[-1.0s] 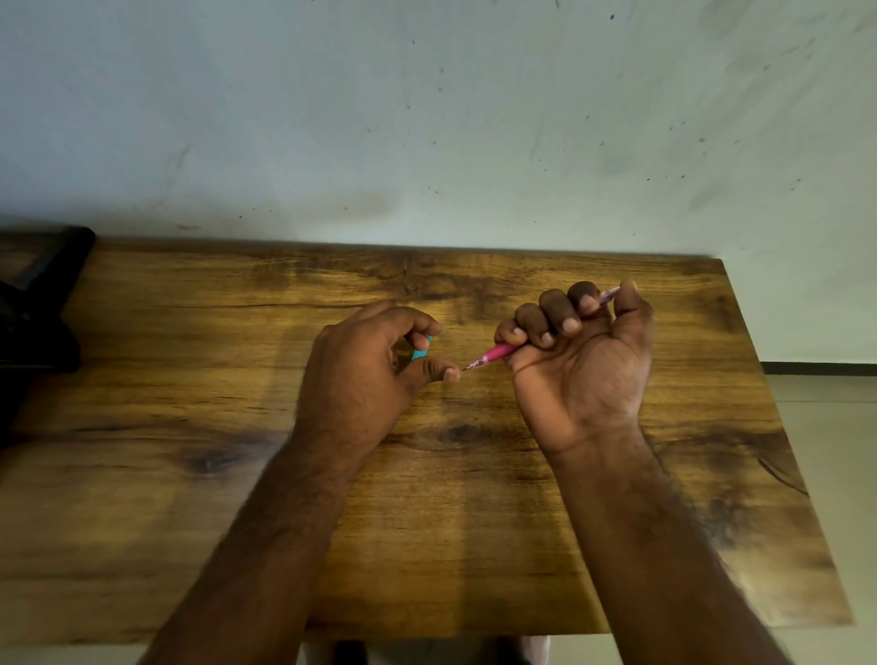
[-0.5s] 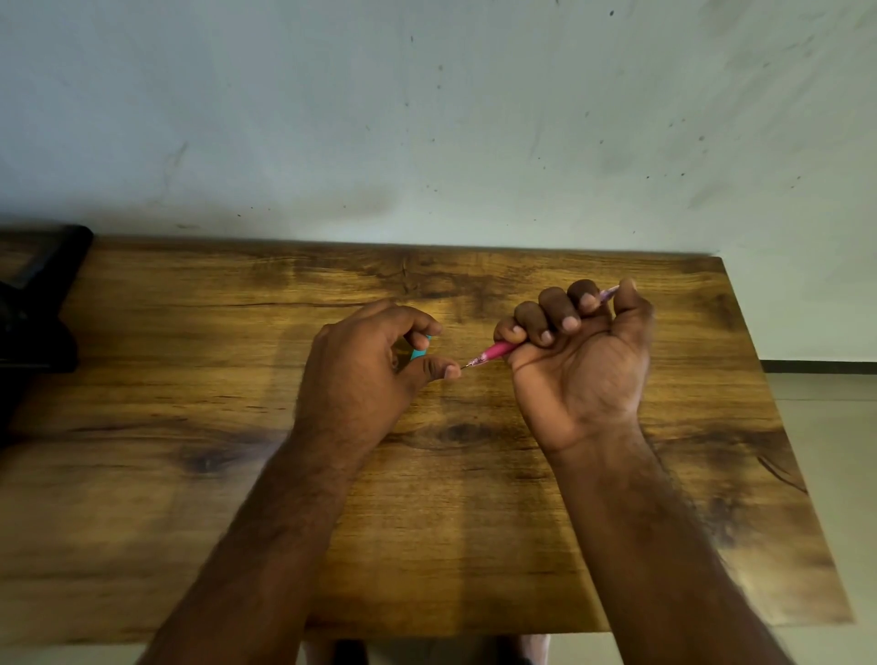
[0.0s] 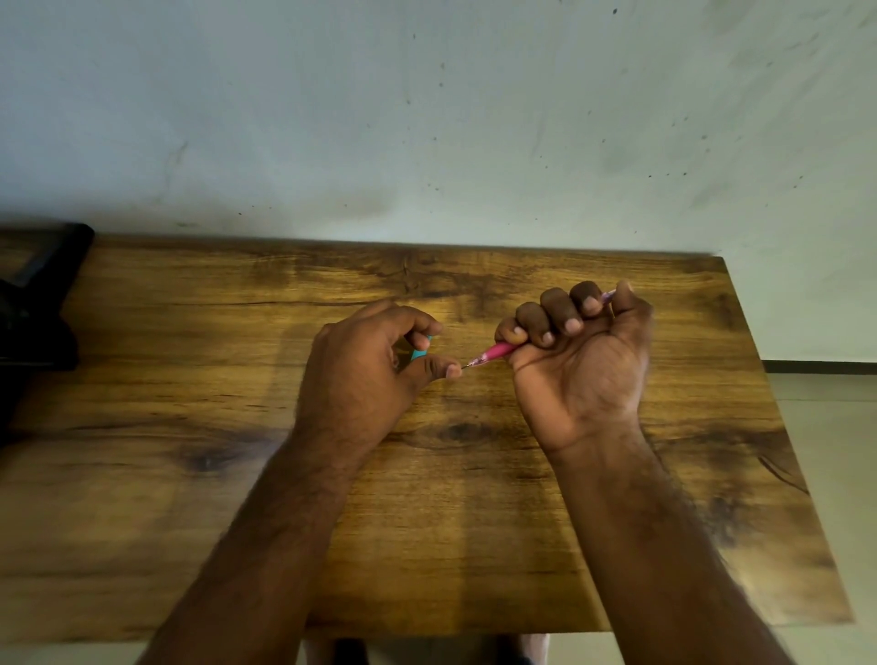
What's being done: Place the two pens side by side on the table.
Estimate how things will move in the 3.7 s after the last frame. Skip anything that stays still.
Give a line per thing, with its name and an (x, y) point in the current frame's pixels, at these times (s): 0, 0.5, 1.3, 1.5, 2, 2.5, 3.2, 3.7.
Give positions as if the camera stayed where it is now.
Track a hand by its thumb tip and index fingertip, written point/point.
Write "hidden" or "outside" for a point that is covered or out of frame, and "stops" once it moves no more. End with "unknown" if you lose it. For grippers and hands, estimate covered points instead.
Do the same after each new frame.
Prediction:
pink pen: (541, 332) (542, 331) (515, 311) (500, 316) (470, 331) (473, 353) (468, 363) (468, 362)
left hand: (467, 366)/(441, 329) (470, 363)/(443, 328) (457, 328)/(455, 331) (480, 351)/(473, 353) (467, 355)/(457, 374) (428, 346)/(427, 323) (436, 348)/(418, 326) (437, 349)/(419, 326)
right hand: (609, 278)/(587, 309) (610, 279)/(588, 309) (537, 277)/(513, 261) (513, 281)/(493, 264) (462, 320)/(481, 294) (459, 346)/(471, 330) (458, 351)/(468, 337) (457, 353)/(470, 338)

